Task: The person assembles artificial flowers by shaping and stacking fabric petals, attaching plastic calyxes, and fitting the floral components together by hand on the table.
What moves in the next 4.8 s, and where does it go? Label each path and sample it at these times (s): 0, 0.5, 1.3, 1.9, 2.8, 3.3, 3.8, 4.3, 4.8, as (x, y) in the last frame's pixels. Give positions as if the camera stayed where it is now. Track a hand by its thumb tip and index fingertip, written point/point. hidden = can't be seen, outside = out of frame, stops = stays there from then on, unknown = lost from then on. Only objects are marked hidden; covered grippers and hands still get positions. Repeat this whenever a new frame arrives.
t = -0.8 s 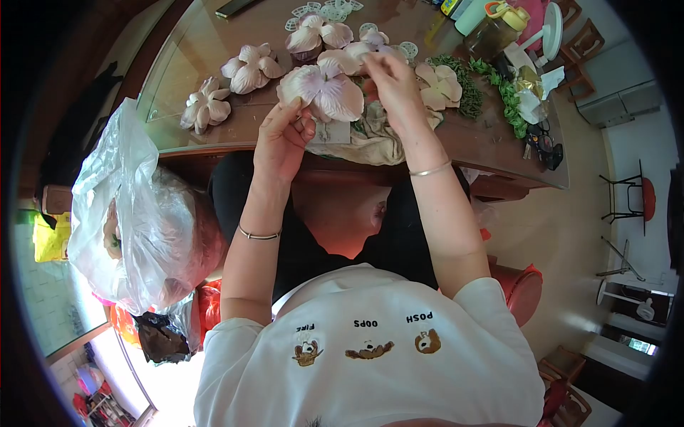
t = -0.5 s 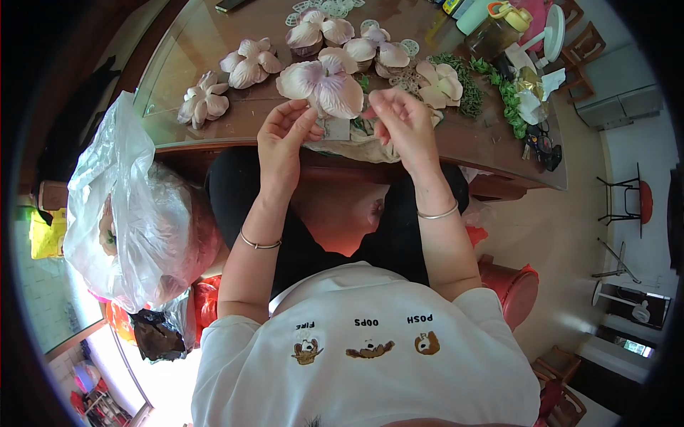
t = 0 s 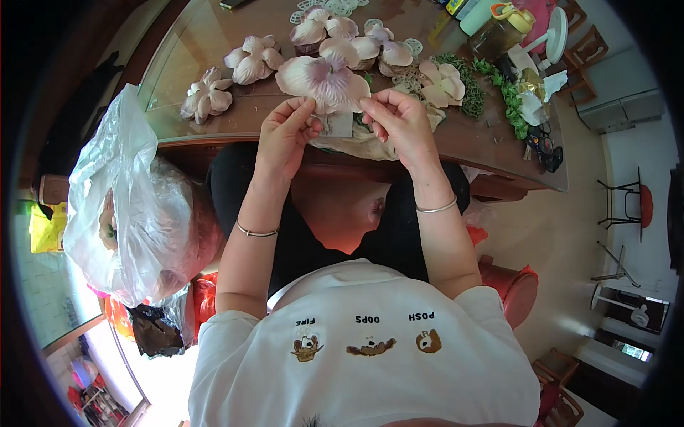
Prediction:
three-lobed pale pink fabric petal: (381, 45) (381, 45) (381, 45) (372, 40) (390, 40) (390, 40) (399, 27) (426, 33) (376, 112)
left hand: (308, 104)/(310, 102) (299, 106)/(302, 103) (273, 87)/(277, 85) (328, 40)/(336, 34) (349, 56)/(370, 49) (350, 51)/(372, 46) (351, 56)/(373, 50) (330, 22)/(341, 14) (373, 117)/(386, 123)
right hand: (365, 102)/(363, 108) (366, 107)/(365, 110) (384, 74)/(389, 68) (375, 40)/(379, 41) (414, 27)/(411, 23) (454, 15)/(450, 16) (409, 25)/(412, 23) (453, 33)/(449, 27) (404, 139)/(400, 123)

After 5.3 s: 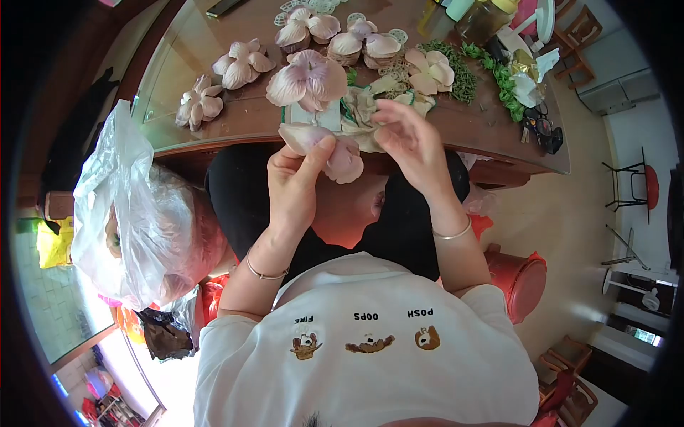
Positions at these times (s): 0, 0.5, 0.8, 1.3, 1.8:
three-lobed pale pink fabric petal: (323, 147) (312, 127) (319, 120) (311, 68) (311, 65)
left hand: (325, 141)/(335, 140) (309, 132)/(318, 125) (308, 131)/(316, 122) (296, 77)/(300, 71) (295, 69)/(302, 67)
right hand: (373, 140)/(372, 113) (349, 118)/(337, 112) (356, 118)/(345, 109) (350, 64)/(345, 62) (344, 50)/(340, 54)

